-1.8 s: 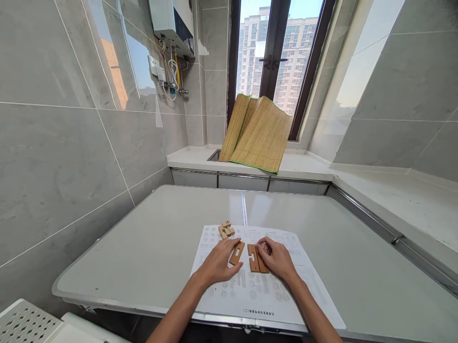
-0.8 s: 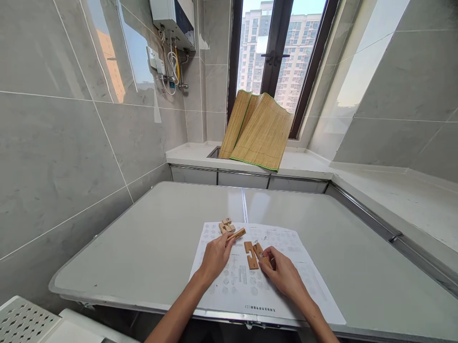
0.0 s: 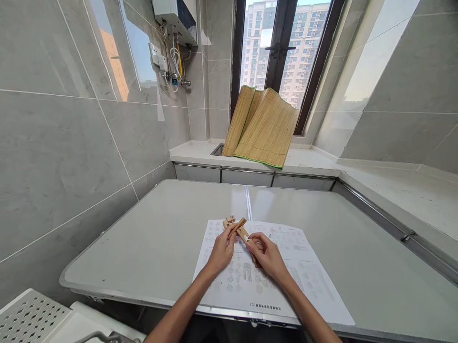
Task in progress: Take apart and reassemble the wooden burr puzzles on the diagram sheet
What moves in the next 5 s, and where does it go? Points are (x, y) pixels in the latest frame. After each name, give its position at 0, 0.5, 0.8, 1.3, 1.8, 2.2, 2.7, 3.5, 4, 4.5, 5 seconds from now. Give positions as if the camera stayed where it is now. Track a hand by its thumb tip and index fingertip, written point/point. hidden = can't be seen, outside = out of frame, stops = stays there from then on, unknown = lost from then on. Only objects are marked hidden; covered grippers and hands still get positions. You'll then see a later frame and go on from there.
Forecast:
flat brown slotted puzzle piece: (238, 227) (243, 228) (240, 224) (245, 229) (251, 233) (249, 232) (254, 231) (241, 234) (242, 236) stops
flat brown notched puzzle piece: (245, 237) (246, 237) (245, 236) (246, 238) (246, 229) (244, 228) (247, 228) (238, 240) (238, 241) (236, 244) (236, 244)
flat brown notched puzzle piece: (255, 261) (255, 261) (255, 261) (255, 261) (255, 261) (255, 261) (255, 261) (252, 251) (251, 247) (251, 248) (257, 233)
left hand: (236, 234)/(241, 224) (239, 238)/(246, 225) (234, 235)/(241, 223) (239, 237)/(247, 226) (245, 242)/(253, 231) (242, 242)/(250, 231) (246, 239)/(240, 223) (235, 227)/(239, 229) (236, 228)/(239, 233) stops
right hand: (247, 243)/(249, 242) (248, 242)/(251, 242) (250, 240)/(249, 239) (250, 242)/(248, 244) (250, 239)/(250, 241) (248, 242)/(248, 242) (253, 238)/(254, 239) (249, 247)/(250, 245) (250, 247)/(253, 245) (247, 248)/(252, 251) (261, 234)/(252, 235)

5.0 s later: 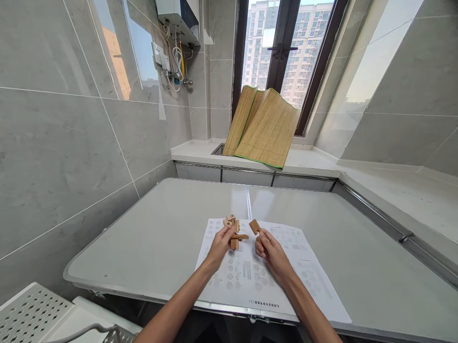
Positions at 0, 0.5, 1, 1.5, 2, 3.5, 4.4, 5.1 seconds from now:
flat brown slotted puzzle piece: (240, 237) (241, 243) (239, 245) (240, 239) (241, 241) (302, 228) stops
flat brown notched puzzle piece: (235, 241) (241, 234) (241, 234) (241, 234) (244, 238) hidden hidden hidden
flat brown notched puzzle piece: (255, 229) (245, 242) (242, 243) (244, 240) (248, 242) hidden hidden hidden
light wooden notched block: hidden hidden hidden hidden hidden (227, 221) (232, 221) (254, 244)
light wooden notched block: hidden hidden hidden hidden hidden (232, 217) (233, 216) (260, 239)
light wooden notched block: hidden hidden hidden hidden hidden hidden (234, 223) (258, 251)
left hand: (236, 226)/(240, 230) (241, 231)/(241, 239) (239, 229)/(245, 230) (239, 227)/(244, 222) (237, 226)/(246, 221) (245, 234)/(243, 229) (242, 229)/(233, 211) (268, 264)/(264, 232)
right hand: (260, 232)/(251, 233) (252, 241)/(243, 240) (251, 244)/(245, 243) (251, 243)/(247, 244) (250, 243)/(243, 243) (306, 237)/(308, 233) (298, 260)/(294, 263) (297, 259)/(294, 262)

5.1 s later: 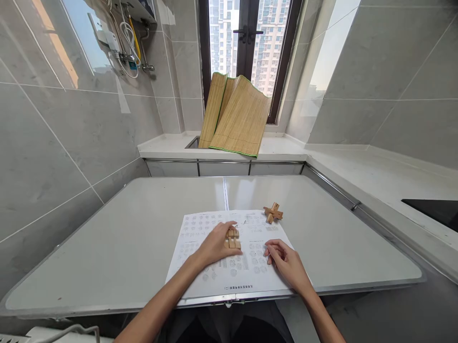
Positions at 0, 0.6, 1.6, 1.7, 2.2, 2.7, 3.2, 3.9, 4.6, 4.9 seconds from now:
light wooden notched block: (228, 238) (231, 242) (225, 231) (224, 230) (226, 232) (228, 232) (223, 226) (217, 223) (226, 231) (226, 233)
light wooden notched block: (233, 232) (242, 242) (238, 231) (231, 230) (227, 229) (227, 227) (222, 222) (215, 218) (226, 224) (226, 227)
light wooden notched block: (234, 244) (240, 253) (240, 253) (240, 253) (240, 253) (240, 253) (240, 253) (236, 236) (236, 229) (235, 230)
left hand: (242, 255)/(237, 224) (239, 265)/(236, 236) (235, 244)/(228, 222) (233, 242)/(227, 221) (235, 245)/(229, 224) (236, 245)/(231, 224) (231, 233)/(224, 219) (225, 227)/(217, 214) (233, 239)/(226, 220) (233, 242)/(228, 221)
right hand: (267, 245)/(266, 248) (266, 247)/(264, 250) (244, 234)/(238, 229) (238, 230)/(233, 228) (234, 229)/(232, 227) (235, 227)/(232, 227) (235, 235)/(238, 239) (235, 236)/(237, 238) (237, 233)/(235, 229) (236, 234)/(233, 228)

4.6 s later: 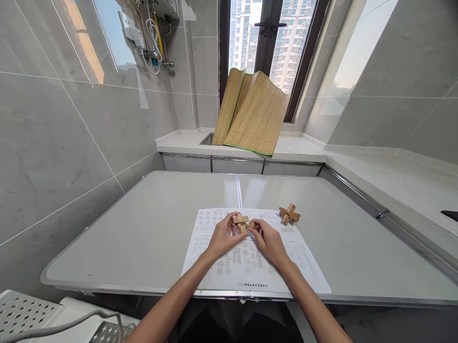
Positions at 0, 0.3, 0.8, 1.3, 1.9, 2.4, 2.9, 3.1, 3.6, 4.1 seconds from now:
light wooden notched block: (242, 226) (242, 227) (242, 227) (241, 229) (241, 225) (242, 225) (244, 227) (259, 217) (271, 211) (271, 211)
left hand: (248, 235)/(241, 215) (248, 237)/(243, 217) (250, 239)/(244, 218) (241, 221)/(243, 219) (245, 226)/(245, 219) (251, 236)/(246, 217) (249, 238)/(248, 214) (246, 230)/(240, 211) (242, 224)/(240, 220) (241, 221)/(241, 226)
right hand: (252, 229)/(250, 225) (251, 230)/(247, 224) (251, 230)/(247, 224) (250, 230)/(245, 225) (248, 229)/(245, 225) (254, 223)/(247, 219) (254, 221)/(253, 233) (264, 215)/(260, 222) (262, 217)/(267, 221) (256, 219)/(261, 224)

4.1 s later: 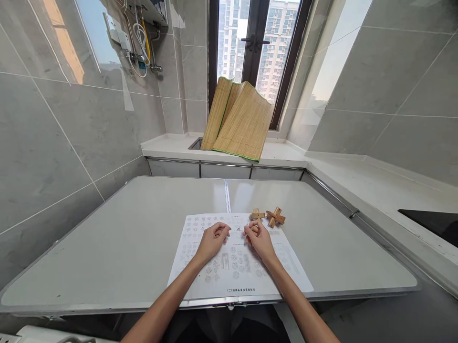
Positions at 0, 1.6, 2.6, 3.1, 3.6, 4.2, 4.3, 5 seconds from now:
flat brown slotted puzzle piece: (276, 217) (273, 215) (276, 217) (278, 219) (282, 210) (229, 224) (229, 223) (229, 232)
left hand: (230, 227)/(230, 232) (189, 217)/(189, 221) (191, 217)/(190, 221) (194, 218)/(193, 221) (196, 216)/(196, 219) (234, 236)/(230, 216) (234, 237)/(229, 216) (238, 249)/(232, 221)
right hand: (244, 225)/(249, 230) (280, 214)/(276, 225) (281, 220)/(281, 221) (287, 221)/(287, 221) (291, 215)/(291, 219) (240, 223)/(240, 226) (240, 224)/(239, 227) (237, 226)/(234, 233)

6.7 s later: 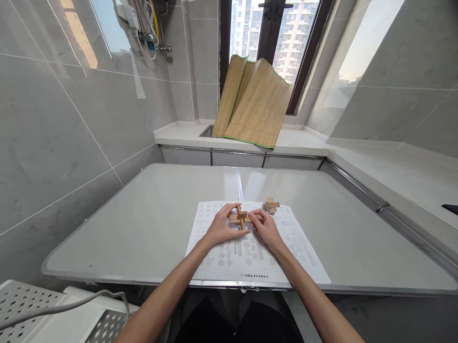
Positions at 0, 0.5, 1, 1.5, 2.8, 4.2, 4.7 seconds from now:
flat brown slotted puzzle piece: (240, 218) (241, 216) (243, 212) (247, 208) (237, 216) stops
flat brown notched puzzle piece: hidden hidden (235, 217) (219, 207) (208, 210) stops
left hand: (249, 232)/(245, 206) (249, 231)/(243, 203) (248, 226)/(248, 217) (222, 201)/(223, 202) (244, 232)/(240, 205) stops
right hand: (250, 213)/(249, 217) (251, 211)/(251, 215) (253, 209)/(254, 214) (257, 207)/(258, 212) (251, 212)/(252, 218) (256, 207)/(256, 214) (256, 208)/(255, 214)

